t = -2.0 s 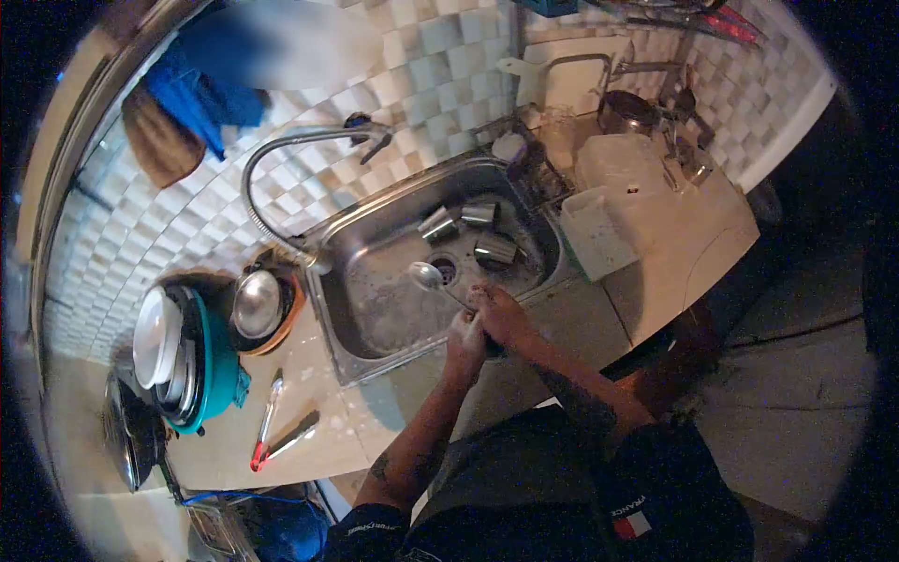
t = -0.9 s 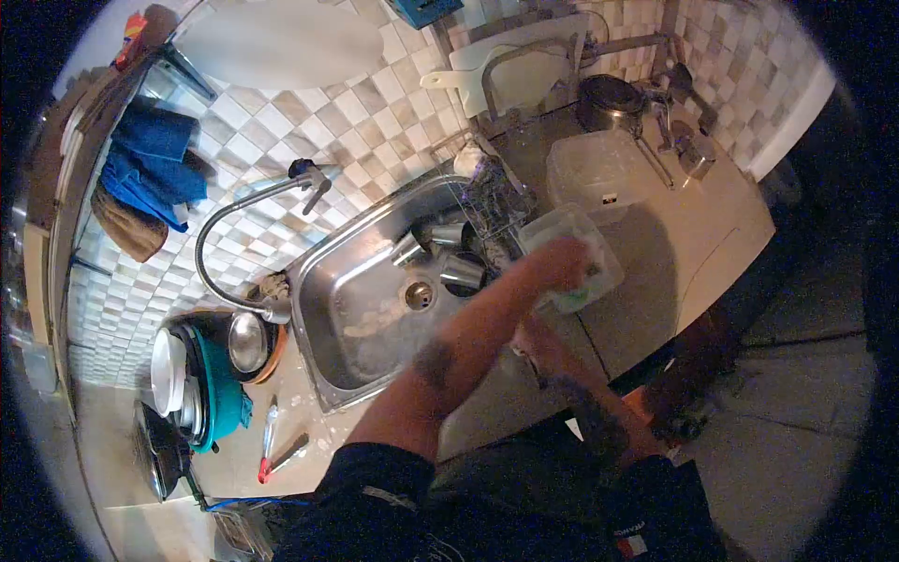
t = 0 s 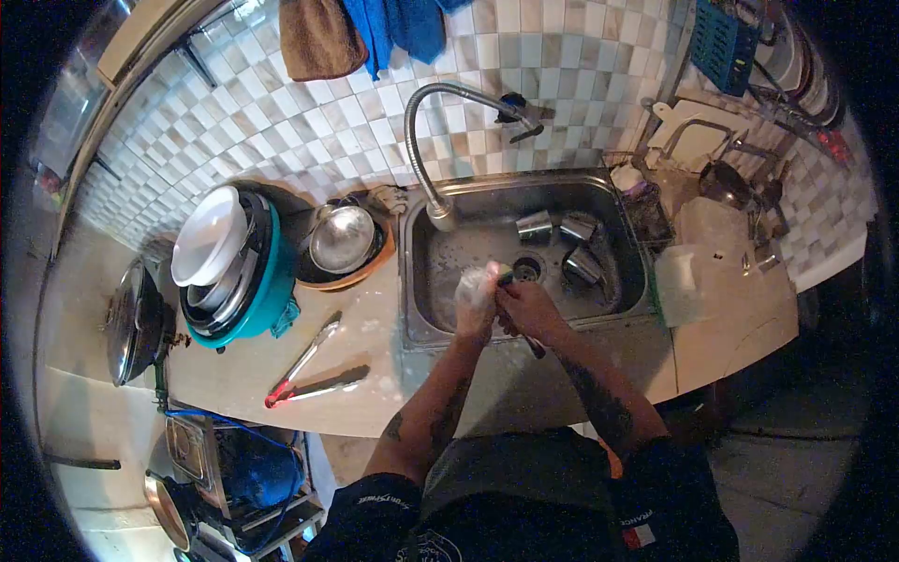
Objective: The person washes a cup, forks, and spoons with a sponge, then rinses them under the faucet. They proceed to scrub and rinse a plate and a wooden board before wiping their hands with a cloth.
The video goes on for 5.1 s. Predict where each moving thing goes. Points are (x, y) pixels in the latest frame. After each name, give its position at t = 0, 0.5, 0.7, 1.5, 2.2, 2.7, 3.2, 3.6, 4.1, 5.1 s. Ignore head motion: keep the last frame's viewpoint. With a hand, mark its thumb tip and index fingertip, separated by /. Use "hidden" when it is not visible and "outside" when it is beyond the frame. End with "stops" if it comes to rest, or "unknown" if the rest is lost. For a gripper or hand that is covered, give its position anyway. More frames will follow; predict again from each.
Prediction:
metal fork: (520, 325) (525, 305) (545, 293) (570, 288) hidden hidden hidden hidden hidden hidden
yellow and green sponge: (497, 281) (480, 274) (528, 282) (480, 310) (434, 336) (382, 340) (399, 334) (412, 348) (416, 359) (451, 276)
stainless steel bowl: (341, 237) (341, 237) (341, 237) (341, 237) (341, 237) (399, 241) (471, 282) (471, 282) (450, 276) (471, 287)
left hand: (485, 264)/(497, 283) (447, 247)/(477, 251) (517, 267)/(522, 273) (569, 297)/(574, 301) (428, 327)/(422, 321) (376, 328)/(378, 327) (393, 323)/(396, 323) (396, 336)/(404, 336) (406, 344)/(409, 345) (448, 278)/(443, 279)
right hand: (497, 292)/(500, 313) (552, 316)/(547, 307) (560, 303)/(560, 309) (576, 286)/(574, 283) (513, 242)/(521, 232) (418, 239)/(425, 232) (523, 154)/(516, 158) (485, 246)/(496, 229) (453, 285)/(456, 277) (468, 298)/(465, 279)

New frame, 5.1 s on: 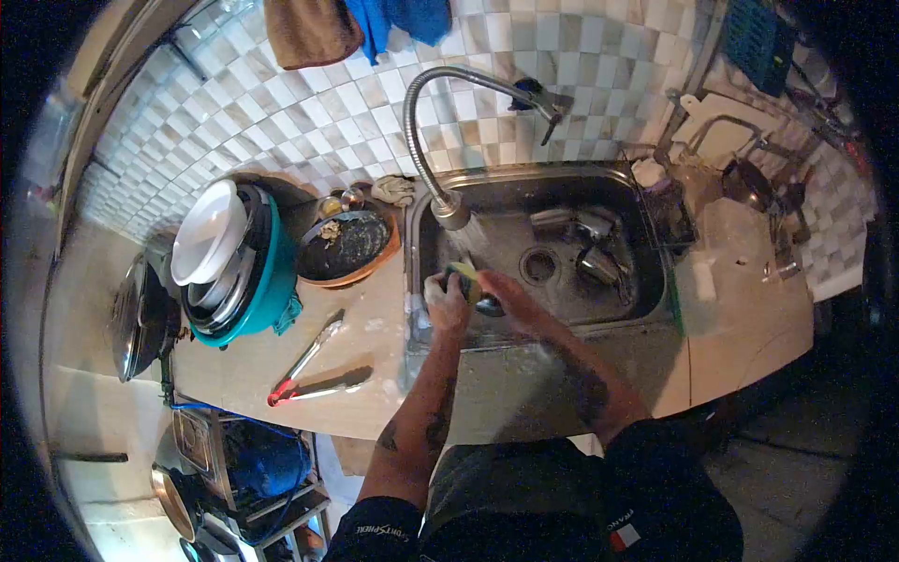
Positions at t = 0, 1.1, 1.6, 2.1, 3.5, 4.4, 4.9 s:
yellow and green sponge: (459, 275) hidden (481, 274) (490, 231) (569, 272) (535, 294) (557, 268)
stainless steel bowl: (480, 289) (525, 265) (539, 275) (549, 271) (532, 275) (544, 278) (519, 274)
left hand: (456, 278)/(450, 279) (482, 260)/(508, 235) (507, 280)/(499, 267) (500, 220)/(493, 219) (567, 278)/(575, 262) (533, 284)/(540, 271) (544, 274)/(551, 256)
right hand: (477, 301)/(475, 279) (540, 283)/(538, 258) (573, 318)/(569, 293) (566, 292)/(576, 260) (571, 297)/(570, 265) (559, 289)/(565, 253) (553, 292)/(549, 267)

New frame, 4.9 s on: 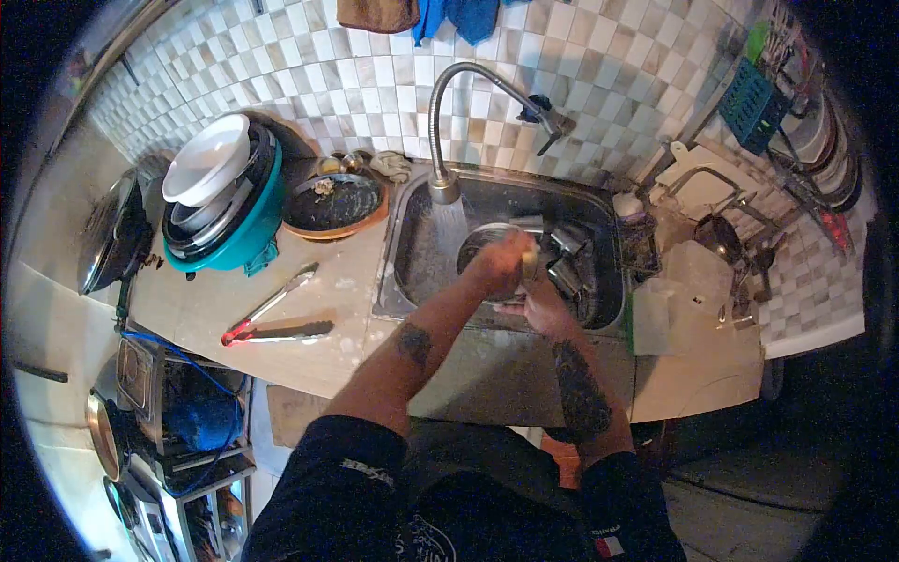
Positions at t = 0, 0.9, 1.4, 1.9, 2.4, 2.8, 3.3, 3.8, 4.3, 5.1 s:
yellow and green sponge: (528, 263) (515, 239) (510, 252) (514, 262) (517, 270) (491, 232) (485, 232) (471, 259) (497, 268) (518, 247)
stainless steel bowl: (493, 260) (502, 271) (499, 278) (500, 287) (508, 272) (512, 244) (497, 251) (486, 272) (492, 247) (499, 264)
left hand: (514, 266)/(525, 251) (504, 242)/(512, 230) (521, 245)/(511, 230) (529, 255)/(518, 232) (508, 277)/(522, 226) (507, 253)/(505, 240) (478, 237)/(476, 217) (474, 266)/(476, 255) (501, 279)/(498, 265) (532, 268)/(523, 241)
right hand: (521, 282)/(520, 261) (525, 292)/(518, 274) (531, 279)/(538, 242) (534, 272)/(531, 247) (542, 280)/(544, 259) (554, 257)/(559, 223) (532, 252)/(533, 222) (520, 284)/(533, 246) (528, 266)/(543, 233) (519, 272)/(518, 256)

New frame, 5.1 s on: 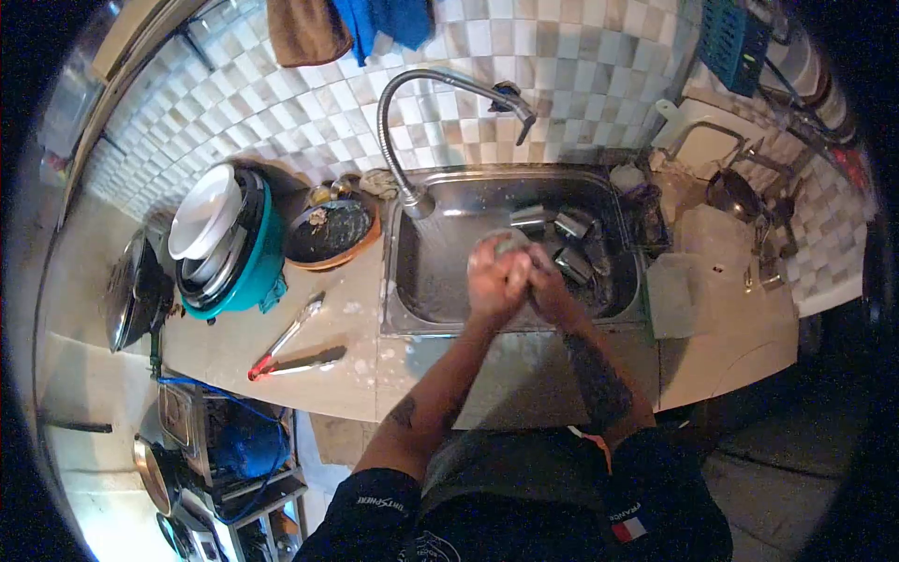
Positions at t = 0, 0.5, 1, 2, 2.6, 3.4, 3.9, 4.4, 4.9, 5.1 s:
yellow and green sponge: (506, 249) (465, 282) (416, 302) (378, 332) (402, 334) (441, 283) hidden hidden hidden (488, 315)
small steel sauce cup: (343, 187) (343, 187) (343, 187) (328, 172) (448, 262) (459, 274) (531, 299) (380, 371) (351, 383) (354, 362)
small steel sauce cup with yellow residue: (322, 194) (322, 194) (322, 194) (329, 178) (442, 276) (463, 272) (475, 270) stops
left hand: (524, 268)/(511, 241) (484, 303)/(473, 284) (408, 288)/(419, 296) (378, 322)/(385, 317) (399, 320)/(412, 321) (431, 277)/(431, 277) (517, 299)/(526, 288) (502, 309)/(497, 297) (478, 333)/(476, 317) (483, 333)/(481, 320)
right hand: (515, 273)/(513, 256) (478, 293)/(476, 281) (395, 199)/(408, 206) (326, 173)/(330, 166) (437, 258)/(446, 253) (457, 258)/(444, 263) (527, 300)/(518, 273) (455, 286)/(459, 273) (347, 395)/(334, 384) (346, 373)/(340, 364)

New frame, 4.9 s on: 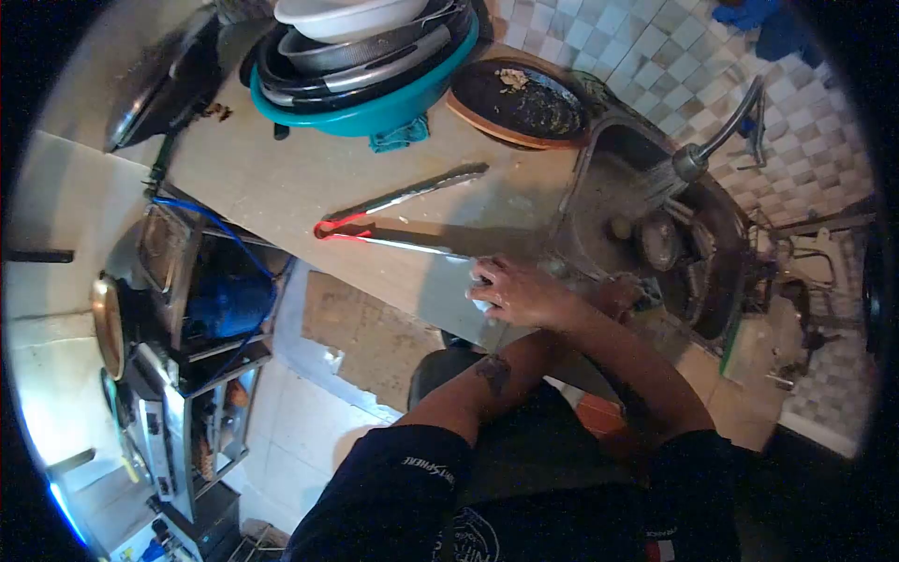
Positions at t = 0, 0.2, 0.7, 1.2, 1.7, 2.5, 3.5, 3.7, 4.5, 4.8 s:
yellow and green sponge: hidden (644, 288) (641, 289) (669, 247) (631, 262) (606, 224) (621, 227) (628, 229) (661, 237) (681, 229)
small steel sauce cup: (483, 296) (503, 272) (561, 240) (668, 237) (675, 242) hidden hidden hidden hidden hidden
small steel sauce cup with yellow residue: (620, 228) (620, 228) (620, 228) (620, 228) (620, 228) (641, 191) (657, 218) (659, 229) (679, 226) (656, 234)
left hand: (634, 301)/(636, 285) (629, 302)/(631, 287) (630, 302)/(630, 289) (683, 255)/(677, 249) (653, 265)/(649, 252) (625, 210)/(633, 213) (637, 221)/(638, 213) (655, 230)/(653, 225) (681, 237)/(684, 229) (698, 246)/(695, 240)
right hand: (487, 314)/(472, 293) (510, 290)/(500, 273) (552, 253)/(566, 221) (688, 236)/(674, 223) (676, 239)/(686, 236) (652, 183)/(642, 168) (668, 240)/(675, 205) (672, 232)/(674, 216) (685, 232)/(691, 217) (655, 236)/(657, 225)

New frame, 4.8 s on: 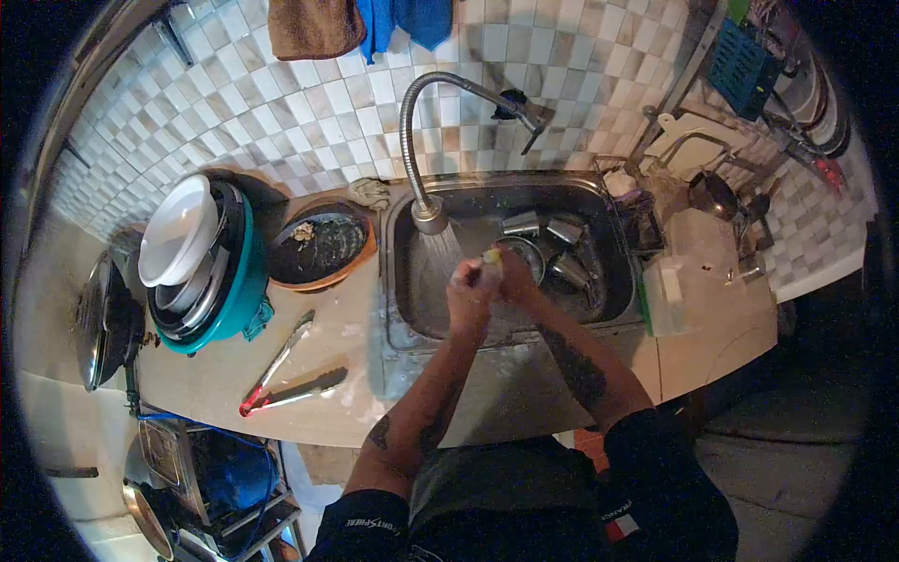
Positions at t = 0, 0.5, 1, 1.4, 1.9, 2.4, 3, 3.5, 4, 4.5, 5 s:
yellow and green sponge: (490, 259) (494, 308) (425, 333) (392, 347) (374, 356) stops
black oval sizzling plate: (317, 246) (317, 246) (317, 246) (313, 248) (314, 271) (513, 396) (575, 547) (599, 485) (619, 420) (634, 431) (564, 337)
left hand: (493, 272)/(491, 267) (489, 305)/(490, 296) (411, 343)/(408, 326) (378, 356)/(374, 343) (299, 306)/(301, 305) (476, 379)/(479, 378) (580, 541)/(591, 525) (567, 507)/(569, 493) (615, 445)/(597, 431) (618, 457)/(607, 455) (516, 344)/(502, 331)
right hand: (489, 273)/(488, 261) (504, 274)/(503, 260) (434, 251)/(439, 240) (352, 233)/(368, 222) (351, 269)/(360, 267) (569, 401)/(582, 382) outside/(606, 560) (602, 495)/(606, 485) (648, 396)/(645, 384) (671, 423)/(667, 417) (614, 342)/(611, 308)

